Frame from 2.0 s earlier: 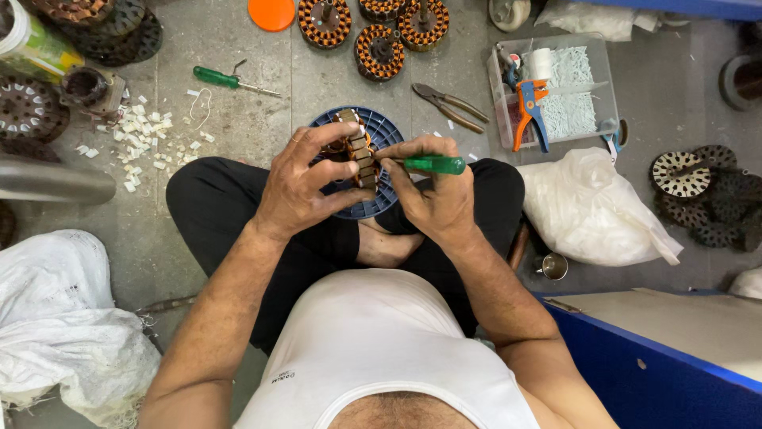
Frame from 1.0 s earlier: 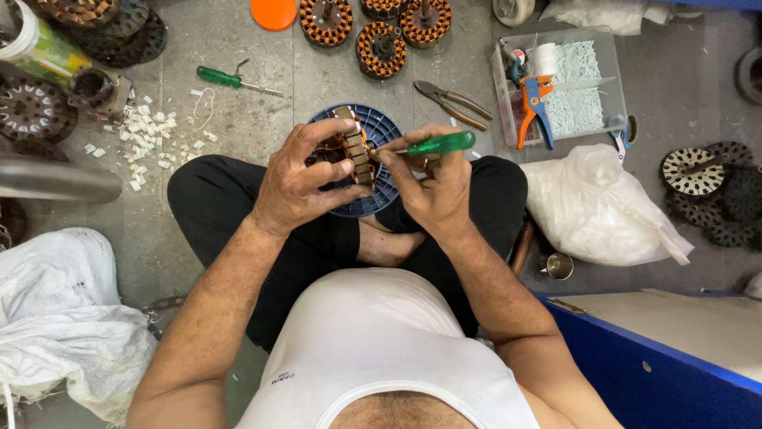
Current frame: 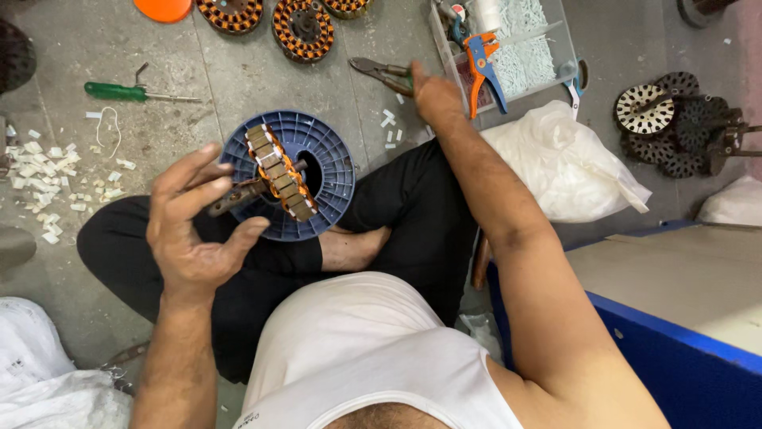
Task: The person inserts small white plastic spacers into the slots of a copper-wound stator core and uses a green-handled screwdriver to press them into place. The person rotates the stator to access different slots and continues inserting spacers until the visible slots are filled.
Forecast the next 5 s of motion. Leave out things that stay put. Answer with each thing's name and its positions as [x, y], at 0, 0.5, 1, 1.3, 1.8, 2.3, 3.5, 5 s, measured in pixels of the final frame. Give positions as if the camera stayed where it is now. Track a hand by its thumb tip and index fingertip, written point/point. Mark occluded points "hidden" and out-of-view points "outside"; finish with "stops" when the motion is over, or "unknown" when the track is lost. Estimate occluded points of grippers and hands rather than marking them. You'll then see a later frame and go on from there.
small white plastic spacer: hidden hidden hidden hidden hidden hidden [335, 239] [319, 173]
left hand: [272, 222]/[223, 181] [238, 217]/[198, 198] [222, 228]/[186, 216] [227, 229]/[194, 217] [232, 223]/[202, 213] [231, 228]/[203, 219] [327, 256]/[316, 246] [299, 190]/[290, 139]
right hand: [422, 87]/[417, 67] [403, 95]/[407, 94] [403, 88]/[401, 87] [410, 81]/[410, 81] [414, 97]/[411, 90] [391, 115]/[382, 105] [347, 241]/[345, 225] [326, 182]/[328, 169]

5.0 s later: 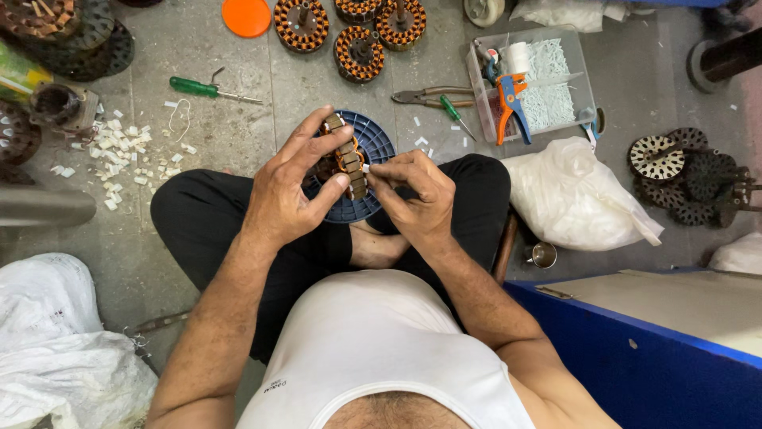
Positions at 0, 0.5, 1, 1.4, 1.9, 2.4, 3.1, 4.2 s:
copper-wound stator core with shaft: [346, 156] [343, 158] [340, 158] [336, 162] stops
left hand: [346, 182]/[348, 134] [345, 181]/[345, 135] [344, 182]/[346, 134] [338, 185]/[344, 136] [342, 191]/[344, 141] [341, 191]/[343, 140] [336, 185]/[339, 137] [371, 206]/[350, 150]
right hand: [370, 178]/[375, 166] [369, 178]/[370, 164] [363, 174]/[363, 164] [375, 173]/[374, 159] [371, 176]/[370, 163] [364, 179]/[362, 166] [360, 170]/[367, 158] [461, 133]/[467, 116]

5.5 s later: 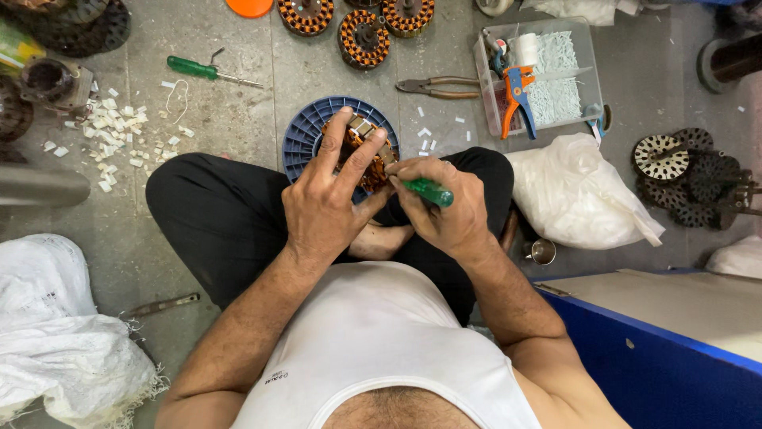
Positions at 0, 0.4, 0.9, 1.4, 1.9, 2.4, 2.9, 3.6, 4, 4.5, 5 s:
copper-wound stator core with shaft: [367, 153] [365, 151] [369, 150] [366, 150] [365, 151] [362, 152] [365, 151] [353, 148] stops
green-handled screwdriver: [419, 187] [403, 186] [455, 179] [446, 181] [443, 188] [425, 190] [462, 171] [415, 175] [410, 176] [395, 183] [340, 168]
left hand: [394, 189]/[381, 131] [390, 189]/[382, 129] [392, 190]/[378, 128] [391, 192]/[379, 130] [391, 193]/[378, 131] [389, 191]/[375, 131] [384, 194]/[376, 134] [363, 193]/[351, 123] [365, 187]/[352, 117] [360, 181]/[355, 124] [355, 173]/[355, 121]
right hand: [397, 182]/[411, 167] [395, 187]/[393, 169] [417, 180]/[442, 167] [407, 179]/[429, 170] [405, 181]/[430, 175] [396, 183]/[421, 175] [418, 177]/[453, 152] [381, 178]/[404, 159] [378, 172]/[402, 157] [370, 172]/[381, 164] [357, 170]/[349, 155]

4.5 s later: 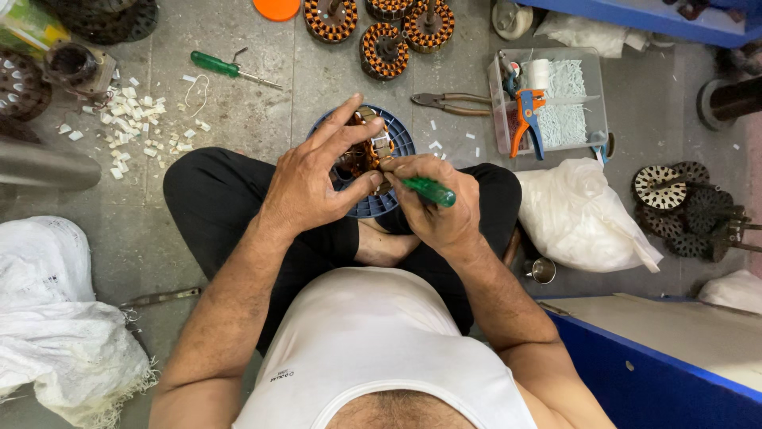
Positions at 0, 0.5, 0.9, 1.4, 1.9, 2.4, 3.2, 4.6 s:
green-handled screwdriver: [418, 185] [363, 167] [468, 155] [453, 171] [458, 151] [457, 182] [432, 150] [428, 141]
left hand: [379, 183]/[379, 127] [374, 175]/[379, 124] [377, 171]/[378, 124] [375, 168]/[383, 123] [374, 165]/[378, 129] [366, 169]/[372, 133] [383, 191]/[372, 125] [382, 193]/[355, 169]
right hand: [392, 174]/[404, 166] [377, 172]/[371, 156] [432, 159]/[457, 144] [419, 169]/[449, 153] [413, 159]/[446, 141] [410, 171]/[443, 166] [396, 157]/[421, 132] [397, 150]/[411, 127]

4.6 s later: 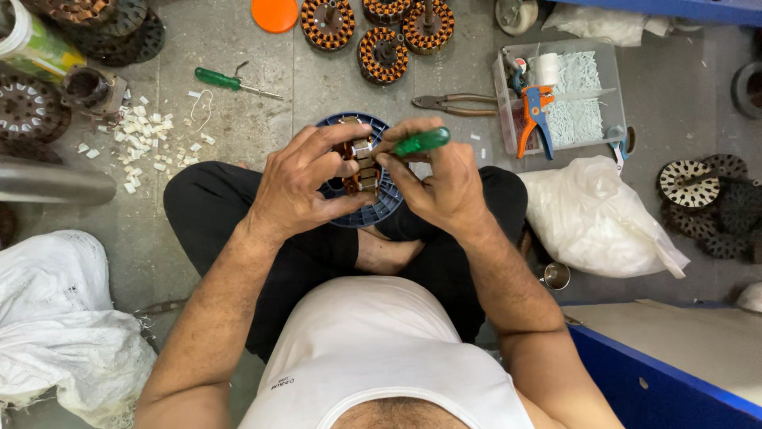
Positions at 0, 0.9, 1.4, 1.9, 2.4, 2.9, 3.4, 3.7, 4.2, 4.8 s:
green-handled screwdriver: [411, 145] [436, 125] [421, 103] hidden hidden [539, 111] [472, 129] stops
left hand: [372, 198]/[341, 176] [371, 196]/[342, 172] [373, 197]/[347, 179] [374, 198]/[345, 175] [375, 198]/[355, 174] [375, 193]/[348, 165] [373, 215]/[355, 125] [374, 216]/[356, 134] [349, 195]/[319, 141] [419, 239]/[423, 229]
right hand: [380, 155]/[392, 132] [386, 151]/[410, 118] [388, 140]/[411, 99] [393, 159]/[419, 136] [401, 154]/[427, 127] [430, 137]/[456, 115] [472, 138]/[474, 118] [448, 162]/[455, 147] [448, 147]/[459, 144] [431, 242]/[443, 236]

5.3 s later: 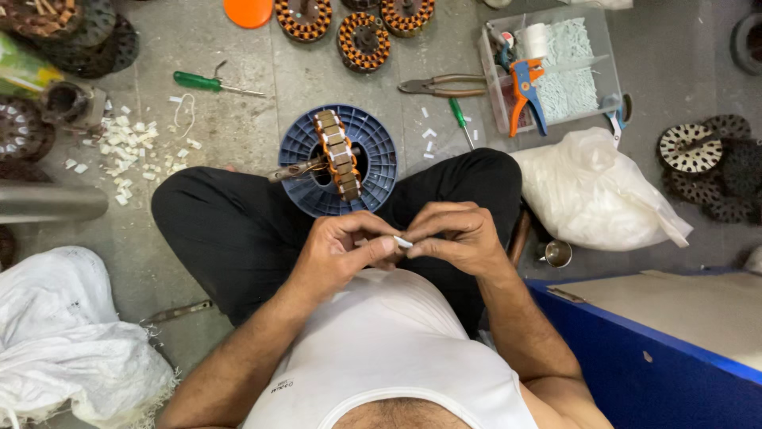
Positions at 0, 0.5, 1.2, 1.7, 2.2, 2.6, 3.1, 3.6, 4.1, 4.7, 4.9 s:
copper-wound stator core with shaft: [338, 155] [338, 155] [338, 155] [338, 155] [338, 155] [338, 155] [338, 155] [338, 155] [354, 153] stops
small white plastic spacer: [402, 242] [401, 256] [394, 240] [391, 242] [387, 243] [383, 231] [379, 230] [380, 203] [381, 174] [376, 166] [374, 167]
small white plastic spacer: hidden hidden hidden hidden [407, 190] [413, 181] [420, 167] [420, 167] hidden hidden hidden
left hand: [390, 244]/[396, 238] [390, 254]/[399, 253] [385, 238]/[390, 231] [383, 237]/[389, 231] [380, 231]/[384, 235] [369, 234]/[378, 227] [374, 237]/[375, 228] [376, 233]/[371, 228] [357, 178]/[344, 127] [354, 178]/[354, 126] [353, 178]/[355, 129]
right hand: [413, 255]/[411, 237] [411, 266]/[409, 252] [408, 246]/[408, 236] [401, 244]/[397, 235] [419, 185]/[421, 186] [415, 174]/[415, 170] [388, 234]/[385, 222] [388, 229]/[391, 223] [389, 182]/[386, 164] [384, 177]/[385, 162] [382, 176]/[384, 166]

